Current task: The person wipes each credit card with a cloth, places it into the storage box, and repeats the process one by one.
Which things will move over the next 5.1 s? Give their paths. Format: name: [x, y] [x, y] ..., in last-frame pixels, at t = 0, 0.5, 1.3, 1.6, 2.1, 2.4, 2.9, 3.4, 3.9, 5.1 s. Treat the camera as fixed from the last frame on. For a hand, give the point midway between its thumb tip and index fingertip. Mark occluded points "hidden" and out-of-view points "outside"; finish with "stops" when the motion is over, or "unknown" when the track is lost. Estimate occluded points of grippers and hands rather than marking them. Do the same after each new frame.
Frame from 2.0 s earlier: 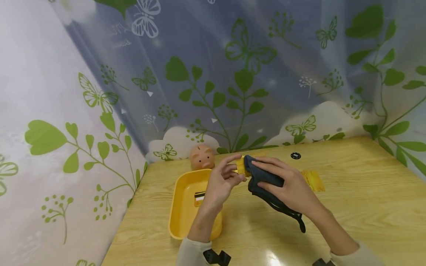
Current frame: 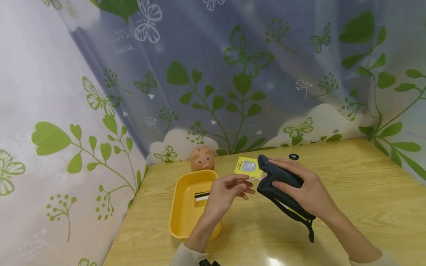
dark blue cloth: [279, 183] [276, 178] [254, 190] [257, 190] [267, 188] [273, 188] [275, 185] [260, 186] [256, 188] [275, 176]
yellow credit card: [250, 179] [250, 175] hidden hidden [243, 173] [245, 174] [243, 174] [240, 175] [236, 172] [240, 169]
left hand: [247, 177] [240, 175] [241, 172] [240, 174] [238, 173] [237, 175] [234, 175] [238, 176] [238, 175] [230, 171]
right hand: [269, 170] [268, 166] [243, 180] [246, 179] [256, 176] [262, 175] [265, 172] [249, 174] [246, 176] [266, 161]

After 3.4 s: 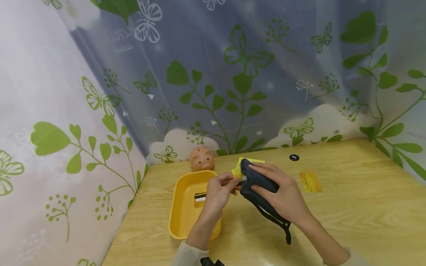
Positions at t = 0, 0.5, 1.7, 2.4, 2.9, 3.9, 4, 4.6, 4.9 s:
dark blue cloth: [260, 187] [256, 189] [275, 177] [255, 191] [256, 190] [271, 180] stops
yellow credit card: [240, 175] [236, 173] [240, 169] [233, 171] [233, 171] [213, 165] [208, 166] [197, 176] [199, 180]
left hand: [238, 176] [238, 175] [230, 172] [233, 172] [234, 172] [203, 165] [199, 165] [191, 171] [192, 175]
right hand: [249, 175] [246, 176] [266, 162] [244, 179] [244, 179] [261, 165] stops

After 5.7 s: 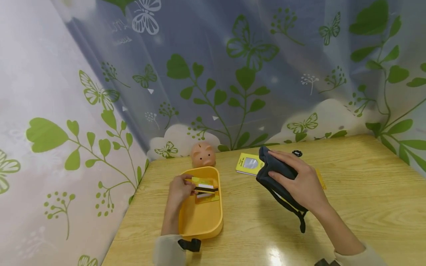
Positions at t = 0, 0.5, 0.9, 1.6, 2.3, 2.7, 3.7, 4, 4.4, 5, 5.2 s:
dark blue cloth: [277, 177] [278, 176] [278, 176] [279, 176] [294, 170] [305, 172] [330, 161] [337, 159] stops
yellow credit card: [202, 185] [205, 191] [207, 193] stops
left hand: [195, 179] [199, 184] [199, 184] [199, 184] [203, 170] [232, 170] [278, 179] [280, 183] [278, 184] [275, 184] [273, 181]
right hand: [267, 161] [267, 161] [267, 161] [268, 160] [284, 152] [295, 153] [323, 141] [332, 139] stops

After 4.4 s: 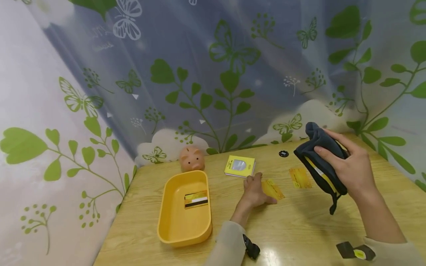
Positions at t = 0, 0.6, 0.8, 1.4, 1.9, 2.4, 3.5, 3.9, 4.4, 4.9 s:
dark blue cloth: [319, 158] [319, 158] [319, 158] [316, 160] [312, 161] [285, 167] [246, 183] [250, 182] [266, 173] [279, 166]
yellow credit card: [273, 189] [267, 189] [265, 189] [268, 179] [260, 171] [252, 162] [243, 154] [241, 153] [237, 160] [239, 158]
left hand: [266, 184] [262, 185] [260, 181] [258, 171] [248, 161] [244, 161] [232, 161] stops
right hand: [314, 138] [315, 138] [314, 138] [310, 140] [307, 142] [277, 148] [236, 169] [240, 167] [254, 160] [267, 154]

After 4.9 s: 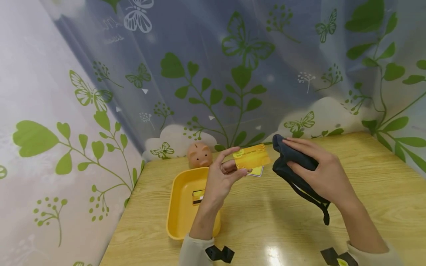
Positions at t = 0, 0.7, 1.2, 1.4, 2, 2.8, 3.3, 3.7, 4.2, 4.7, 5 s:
dark blue cloth: [294, 166] [257, 187] [264, 182] [270, 179] [289, 169] [257, 186] [264, 180] [276, 173] [291, 165] stops
yellow credit card: [252, 157] [257, 155] [257, 152] [242, 160] [250, 157] [256, 155] [254, 151] [247, 157] [246, 153] [246, 156] [247, 159]
right hand: [281, 153] [245, 176] [252, 170] [257, 167] [276, 155] [246, 173] [253, 167] [265, 159] [280, 150] stops

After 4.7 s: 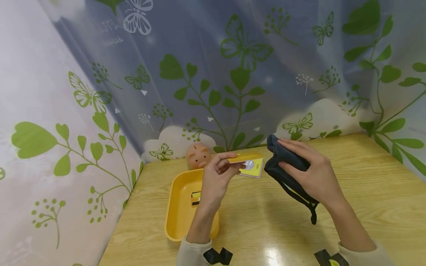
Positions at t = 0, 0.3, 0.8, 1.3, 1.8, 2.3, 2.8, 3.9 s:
dark blue cloth: [287, 166] [287, 166] [287, 166] [286, 166] [284, 166] [257, 185] [258, 183] [282, 169]
yellow credit card: [245, 157] [246, 160] [244, 160] [243, 156] [245, 156] [256, 155] [257, 155] [245, 155]
left hand: [238, 160] [235, 157] [232, 156] [229, 151] [235, 154] [240, 159] [241, 158] [234, 153]
right hand: [276, 152] [276, 152] [276, 153] [276, 153] [274, 153] [244, 173] [247, 170] [270, 155]

